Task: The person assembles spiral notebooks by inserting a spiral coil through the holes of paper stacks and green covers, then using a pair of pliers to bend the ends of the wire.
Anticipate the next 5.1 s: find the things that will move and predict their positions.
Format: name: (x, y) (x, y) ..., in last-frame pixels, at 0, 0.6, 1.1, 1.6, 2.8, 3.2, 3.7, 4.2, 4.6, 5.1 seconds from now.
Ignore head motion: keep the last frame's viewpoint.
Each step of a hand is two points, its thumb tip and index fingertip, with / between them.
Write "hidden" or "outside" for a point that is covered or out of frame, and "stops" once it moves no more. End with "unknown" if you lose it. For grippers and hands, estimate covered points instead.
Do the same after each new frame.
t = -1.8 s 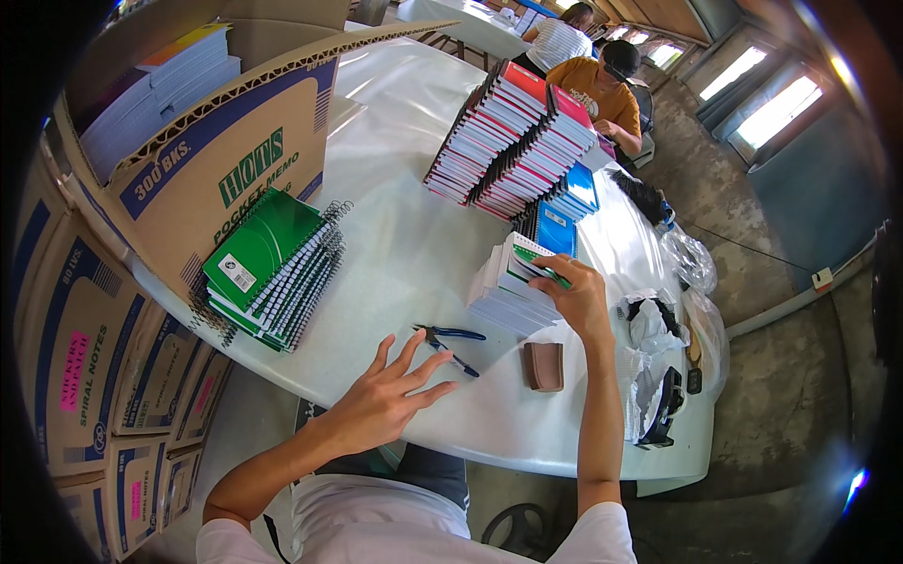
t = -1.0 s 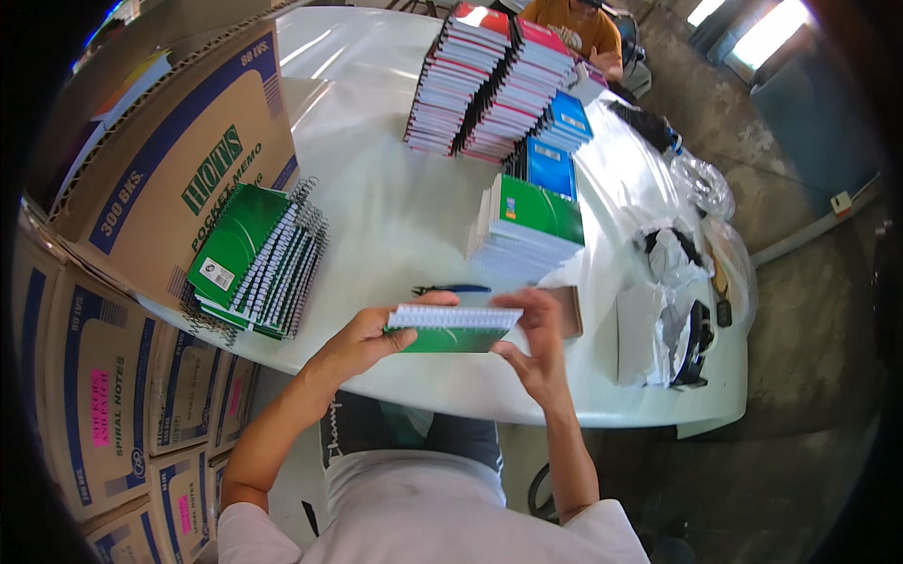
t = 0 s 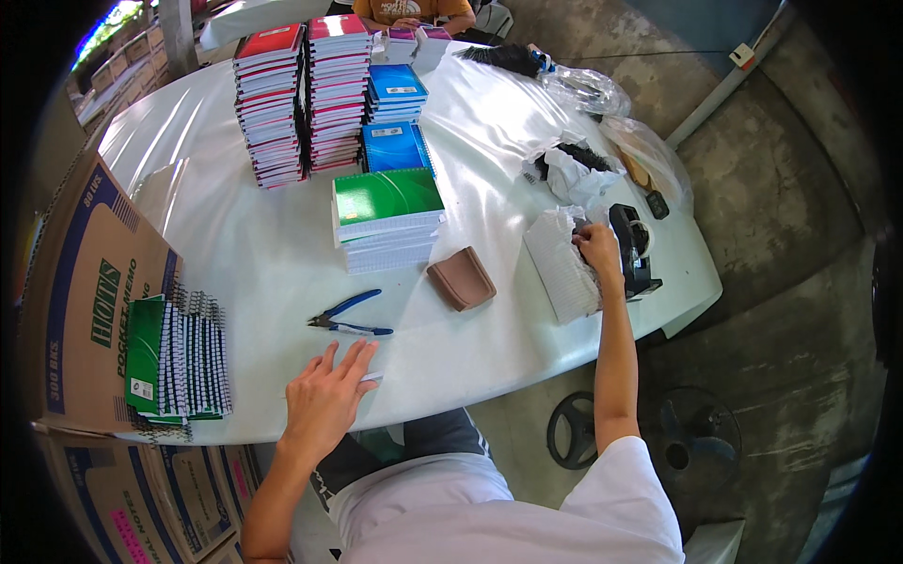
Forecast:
brown leather pad: (461, 279) (461, 279) (461, 279) (460, 278) (365, 325) (374, 329) (370, 363) (356, 370) (350, 357) (321, 363)
green-covered notebook: (346, 379) (334, 379) (335, 377) (332, 390) (332, 362) (339, 389) (335, 388) (332, 384) (336, 379) (341, 373)
wire spiral coil: hidden (443, 342) (433, 352) (421, 389) (375, 335) (379, 338) (406, 378) (394, 377) (394, 375) (378, 366)
left hand: (374, 383)/(369, 344) (379, 378)/(372, 331) (380, 377)/(373, 330) (388, 402)/(393, 342) (340, 361)/(304, 286) (345, 380)/(346, 345) (343, 390)/(300, 319) (348, 387)/(282, 320) (345, 380)/(292, 318) (344, 372)/(281, 311)
right hand: (573, 239)/(580, 237) (421, 353)/(404, 340) (410, 362)/(391, 351) (478, 300)/(453, 275) (397, 325)/(375, 318) (401, 324)/(386, 319) (401, 359)/(372, 352) (392, 366)/(359, 350) (376, 363)/(352, 344) (348, 362)/(336, 340)

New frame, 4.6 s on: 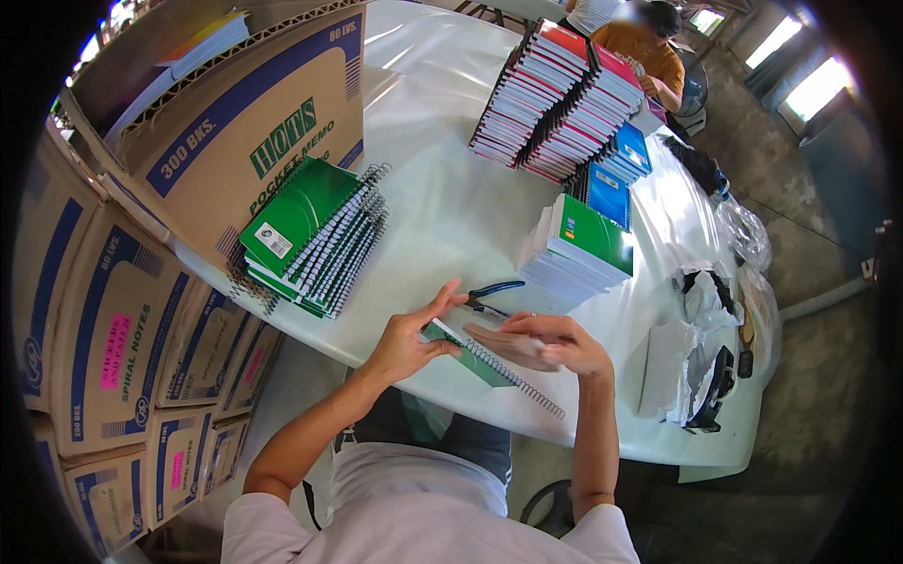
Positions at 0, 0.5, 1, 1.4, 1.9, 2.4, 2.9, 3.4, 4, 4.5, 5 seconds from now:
blue-handled pliers: (488, 299) (488, 299) (488, 299) (488, 294) (454, 326) (496, 306) stops
brown leather pad: (509, 345) (482, 335) (560, 329) (583, 342) stops
green-covered notebook: (470, 354) (475, 351) (473, 343) (429, 274) (436, 272) (413, 256) (310, 216) (306, 209) stops
green-covered notebook: (595, 235) (595, 235) (595, 235) (595, 235) (595, 235) (595, 235) (595, 235) (584, 227) (587, 228) (500, 343) (469, 341)
wire spiral coil: (514, 379) (502, 363) (493, 336) (436, 273) (448, 268) (436, 251) (345, 224) (340, 218) stops
left hand: (462, 356)/(455, 278) (464, 349)/(446, 265) (463, 337)/(474, 298) (422, 315)/(416, 264) (431, 312)/(431, 262) (393, 306)/(414, 229) (293, 273)/(294, 212) (345, 298)/(364, 237) (488, 297)/(497, 269) (454, 338)/(478, 301) (484, 361)/(507, 317)
right hand: (517, 362)/(494, 333) (494, 347)/(482, 321) (557, 354)/(568, 325) (491, 309)/(488, 282) (452, 345)/(446, 313) (468, 294)/(467, 268) (379, 259)/(360, 246) (567, 251)/(557, 226) (592, 227)/(585, 189) (522, 354)/(543, 325) (566, 348)/(572, 331)

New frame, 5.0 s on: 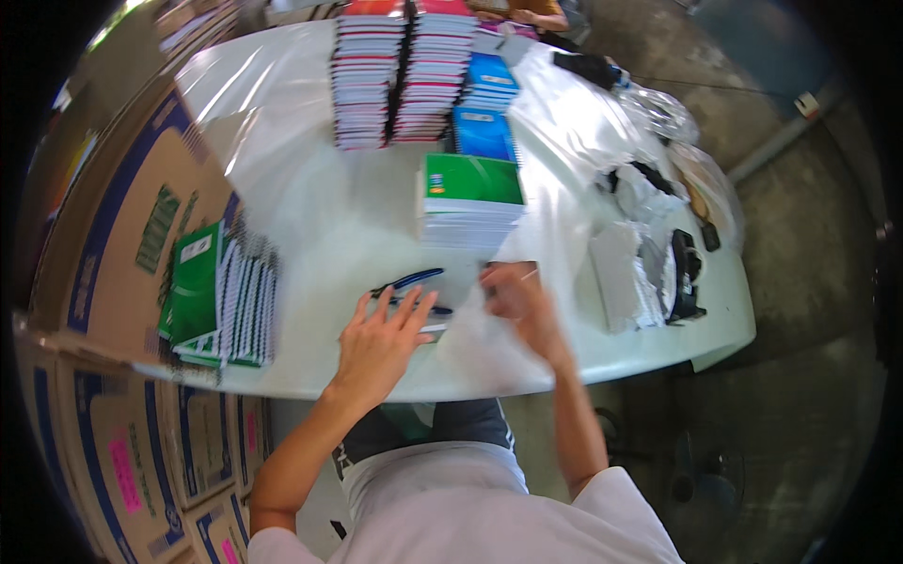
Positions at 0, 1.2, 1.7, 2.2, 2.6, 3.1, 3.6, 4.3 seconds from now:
brown leather pad: (514, 276) (514, 276) (514, 276) (514, 276) (514, 276) (520, 287) (452, 330) (429, 323)
green-covered notebook: (399, 331) (407, 331) (401, 329) (402, 329) (400, 328) (395, 351) (394, 354) (399, 346)
wire spiral coil: hidden (488, 322) (483, 321) (499, 319) (482, 321) (485, 353) (482, 358) (452, 348)
left hand: (425, 344)/(428, 293) (432, 337)/(437, 294) (434, 334)/(436, 292) (435, 330)/(433, 289) (434, 331)/(434, 289) (451, 377)/(469, 328) (432, 370)/(437, 293) (399, 355)/(395, 276)
right hand: (505, 299)/(503, 280) (474, 320)/(463, 315) (470, 328)/(464, 321) (472, 315)/(462, 299) (465, 324)/(459, 318) (526, 312)/(512, 282) (493, 352)/(462, 340) (455, 328)/(430, 321)

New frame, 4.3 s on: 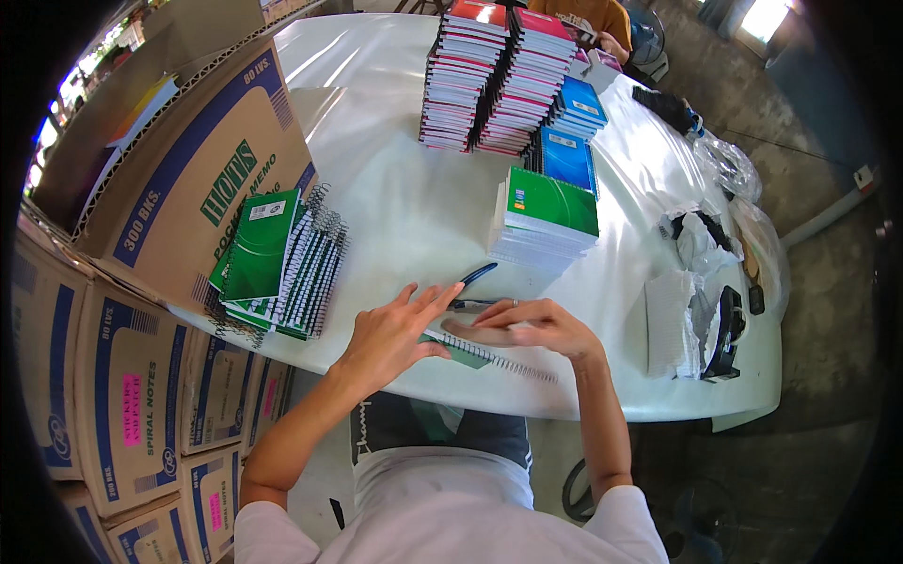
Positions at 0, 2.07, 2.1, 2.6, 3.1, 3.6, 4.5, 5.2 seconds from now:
blue-handled pliers: (471, 288) (437, 325) (437, 327) (437, 341) (492, 307) stops
brown leather pad: (483, 331) (589, 295) stops
green-covered notebook: (449, 348) (412, 278) (412, 276) (417, 269) (261, 234) (179, 251) (248, 239) (246, 245)
wire spiral coil: (497, 360) (420, 278) (421, 274) (427, 268) (265, 225) (175, 241) (272, 239) (275, 246)
left hand: (443, 356)/(456, 279) (412, 315)/(394, 269) (413, 316)/(394, 269) (402, 308)/(403, 262) (292, 306)/(222, 229) (198, 331)/(149, 251) (261, 278)/(260, 237) (301, 338)/(317, 309)
right hand: (507, 340)/(481, 329) (452, 340)/(442, 306) (443, 349)/(433, 314) (435, 338)/(428, 331) (386, 293)/(358, 265) (267, 298)/(256, 276) (314, 268)/(324, 264) (534, 224)/(510, 201)

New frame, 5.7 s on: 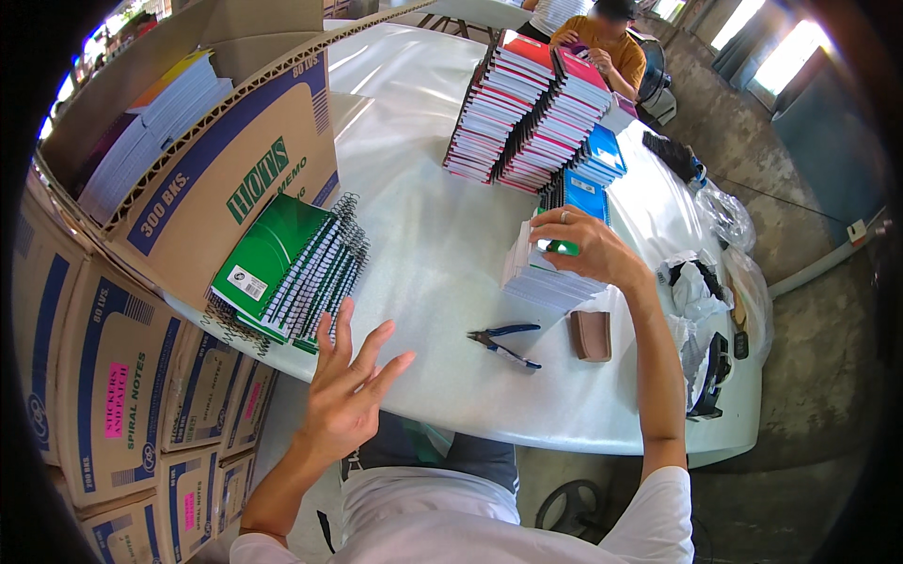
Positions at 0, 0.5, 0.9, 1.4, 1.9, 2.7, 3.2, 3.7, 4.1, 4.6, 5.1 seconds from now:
brown leather pad: (590, 336) (590, 336) (590, 336) (590, 336) (590, 336) (590, 336) (590, 336) (590, 336) (590, 336) (526, 366) (532, 370)
green-covered notebook: (562, 243) (564, 239) (566, 245) (510, 335) (469, 373) (482, 377) (480, 372) (465, 374) (453, 376) (474, 376) (478, 373)
wire spiral coil: hidden hidden hidden hidden hidden hidden (578, 370) (536, 381) (526, 408) (533, 394) (529, 393)
left hand: (371, 375)/(409, 353) (399, 383)/(443, 361) (412, 389)/(453, 369) (472, 303)/(490, 287) (449, 379)/(434, 311) (486, 388)/(503, 348) (490, 383)/(505, 343) unknown
right hand: (549, 260)/(533, 241) (549, 258)/(534, 237) (554, 252)/(535, 231) (482, 388)/(484, 337) (480, 382)/(493, 370) (673, 342)/(677, 340) (564, 376)/(563, 360) (531, 385)/(525, 372) (547, 385)/(538, 371) (533, 390)/(510, 365) (555, 381)/(519, 361)

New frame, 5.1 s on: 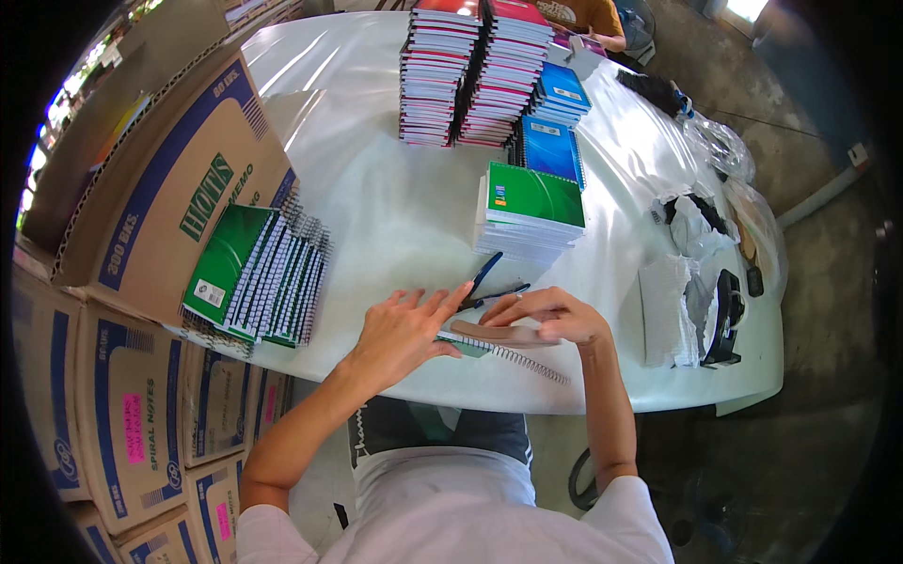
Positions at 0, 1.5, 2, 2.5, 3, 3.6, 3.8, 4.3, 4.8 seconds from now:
blue-handled pliers: (485, 286) (485, 286) (485, 286) (485, 286) (434, 331) (417, 327) (397, 317) stops
brown leather pad: (501, 333) (478, 303) (458, 298) (532, 299) (588, 299) stops
green-covered notebook: (451, 343) (457, 324) (459, 321) (408, 284) (413, 276) (372, 256) (309, 282) (220, 258) (219, 251)
wire spiral coil: (514, 357) (495, 325) (483, 321) (424, 275) (427, 280) (390, 259) (326, 270) (250, 263) (254, 252)
left hand: (457, 356)/(470, 279) (449, 326)/(427, 251) (446, 323)/(422, 252) (403, 305)/(399, 259) (416, 318)/(406, 272) (375, 308)/(364, 250) (291, 341)/(282, 247) (225, 315)/(224, 276) (247, 311)/(243, 264)
right hand: (532, 342)/(492, 325) (498, 306)/(475, 296) (468, 307)/(452, 291) (565, 303)/(564, 280) (443, 352)/(437, 318) (455, 325)/(442, 313) (433, 303)/(426, 277) (291, 282)/(256, 282) (511, 232)/(487, 209)

